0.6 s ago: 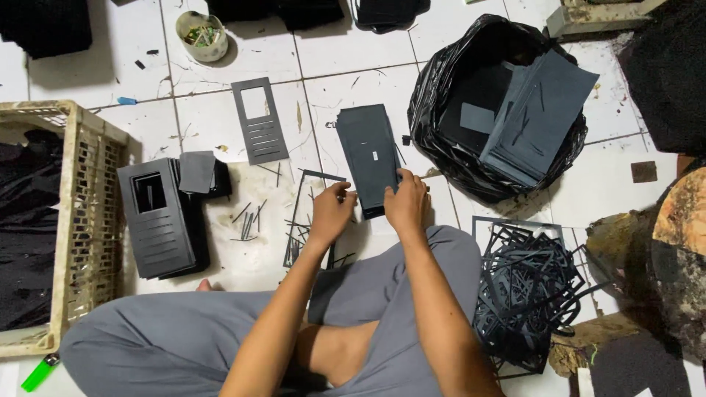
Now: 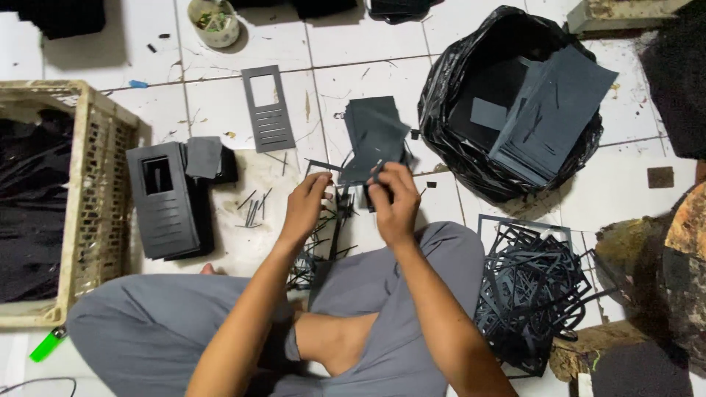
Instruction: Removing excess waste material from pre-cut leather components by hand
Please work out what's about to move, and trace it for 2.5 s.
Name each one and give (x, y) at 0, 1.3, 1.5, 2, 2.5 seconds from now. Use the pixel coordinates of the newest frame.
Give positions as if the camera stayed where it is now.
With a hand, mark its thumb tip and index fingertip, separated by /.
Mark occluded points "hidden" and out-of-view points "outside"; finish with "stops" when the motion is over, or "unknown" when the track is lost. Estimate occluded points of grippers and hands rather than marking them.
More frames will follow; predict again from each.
dark pre-cut leather panel: (375, 143) (262, 217) (280, 223) (264, 219) (261, 223)
left hand: (324, 178)/(331, 177) (254, 205)/(261, 195) (266, 209)/(278, 214) (264, 201)/(280, 213) (257, 211)/(280, 218)
right hand: (370, 185)/(368, 186) (286, 228)/(296, 205) (292, 221)/(299, 198) (288, 218)/(292, 216) (317, 205)/(319, 197)

